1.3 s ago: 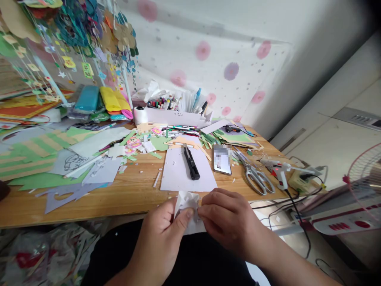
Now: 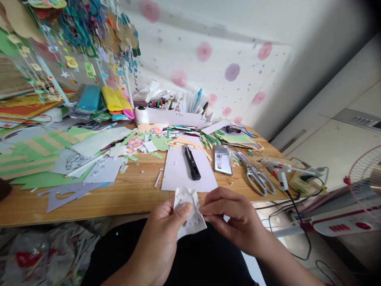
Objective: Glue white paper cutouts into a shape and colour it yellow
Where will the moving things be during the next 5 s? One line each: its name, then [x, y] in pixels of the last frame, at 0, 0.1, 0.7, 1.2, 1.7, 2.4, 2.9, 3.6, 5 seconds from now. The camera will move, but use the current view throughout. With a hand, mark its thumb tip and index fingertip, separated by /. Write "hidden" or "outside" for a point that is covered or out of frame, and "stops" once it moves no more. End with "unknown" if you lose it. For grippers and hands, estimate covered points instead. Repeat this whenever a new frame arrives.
white paper cutout craft: [189, 213] [189, 213] [184, 207] [182, 207] [183, 205] [178, 204] [175, 205] [180, 208] [185, 190]
left hand: [194, 200]/[199, 198] [194, 201]/[199, 198] [192, 198]/[194, 193] [186, 197]/[187, 196] [188, 197]/[190, 193] [185, 196]/[186, 190] [187, 195]/[183, 188] [189, 200]/[184, 187] [193, 189]/[186, 178]
right hand: [206, 216]/[198, 217] [207, 215]/[198, 217] [202, 212]/[198, 223] [204, 211]/[199, 213] [201, 210]/[197, 216] [195, 207]/[189, 212] [198, 220]/[184, 205] [201, 212]/[189, 193] [221, 197]/[220, 190]

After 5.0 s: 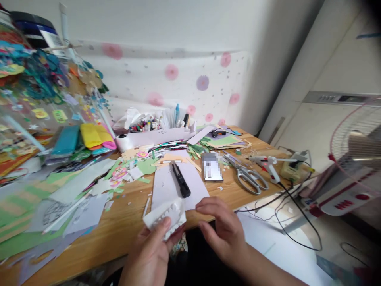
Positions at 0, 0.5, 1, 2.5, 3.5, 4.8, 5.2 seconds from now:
white paper cutout craft: [167, 218] [169, 215] [171, 212] [159, 226] [164, 222] [176, 218] [179, 222]
white hot glue gun: [267, 163] [266, 161] hidden [225, 242] [221, 244] [275, 167] [269, 162]
right hand: [206, 215]/[202, 209] [266, 169]/[273, 168] unknown

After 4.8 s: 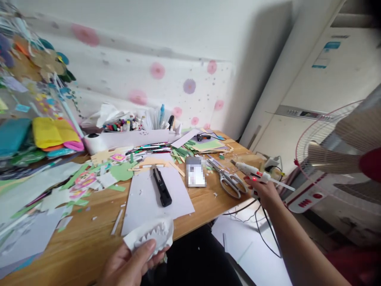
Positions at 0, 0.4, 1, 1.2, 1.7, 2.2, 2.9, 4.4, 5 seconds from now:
white paper cutout craft: [151, 236] [153, 241] [158, 251] [151, 252] [148, 255] [145, 257] [144, 266] [143, 279] outside
right hand: [244, 176]/[244, 176] [246, 169]/[249, 168] [179, 256]/[172, 261] [175, 259]/[164, 265] [174, 263]/[161, 274] [166, 272]/[157, 280] [167, 263]/[159, 273] [162, 273]/[155, 270] [170, 283]/outside

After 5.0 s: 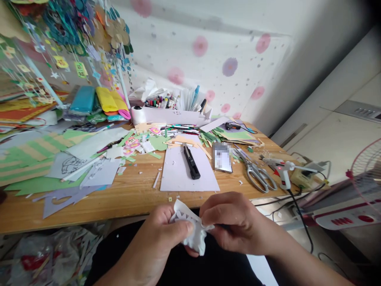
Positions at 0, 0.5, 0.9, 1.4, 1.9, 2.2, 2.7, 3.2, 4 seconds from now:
white paper cutout craft: [192, 226] [190, 226] [191, 225] [193, 201] [190, 191] [190, 191] [199, 185] [203, 187] [191, 188]
left hand: [196, 224]/[197, 230] [193, 226]/[196, 231] [191, 226]/[192, 232] [197, 200]/[198, 203] [202, 205]/[197, 190] [199, 201]/[200, 194] [176, 191]/[179, 204] unknown
right hand: [212, 227]/[203, 239] [211, 228]/[203, 240] [206, 228]/[208, 229] [200, 212]/[211, 209] [198, 207]/[207, 204] [195, 205]/[204, 208] [212, 197]/[211, 203] [211, 202]/[215, 202] [229, 198]/[226, 199]

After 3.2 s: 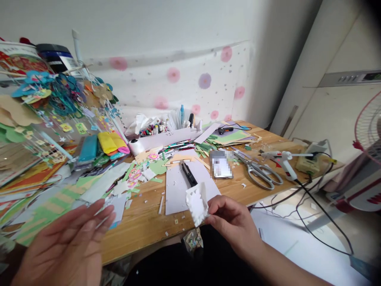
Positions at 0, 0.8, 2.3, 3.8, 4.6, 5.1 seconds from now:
white paper cutout craft: [197, 204] [186, 209] [195, 210] [176, 214] [188, 216] [200, 203]
right hand: [206, 218]/[211, 217] [223, 209]/[221, 211] [199, 223]/[205, 222] [201, 228]/[192, 226] [194, 212]/[202, 219] [206, 201]/[212, 208]

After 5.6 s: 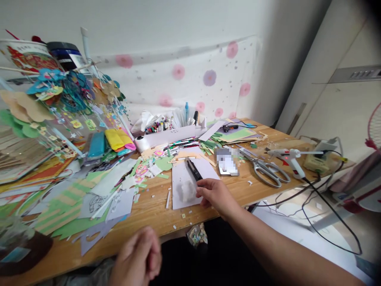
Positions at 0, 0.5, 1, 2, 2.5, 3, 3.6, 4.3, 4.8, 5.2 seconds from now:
left hand: [149, 228]/[149, 255] [184, 223]/[195, 275] [200, 243]/outside [194, 233]/outside unknown
right hand: [196, 188]/[196, 186] [185, 239]/[182, 241] [191, 254]/[198, 245] [199, 276]/[193, 250] [201, 264]/[188, 253] [207, 251]/[201, 263] [210, 226]/[213, 236] [200, 231]/[211, 244] [204, 251]/[204, 255] [212, 226]/[222, 233]

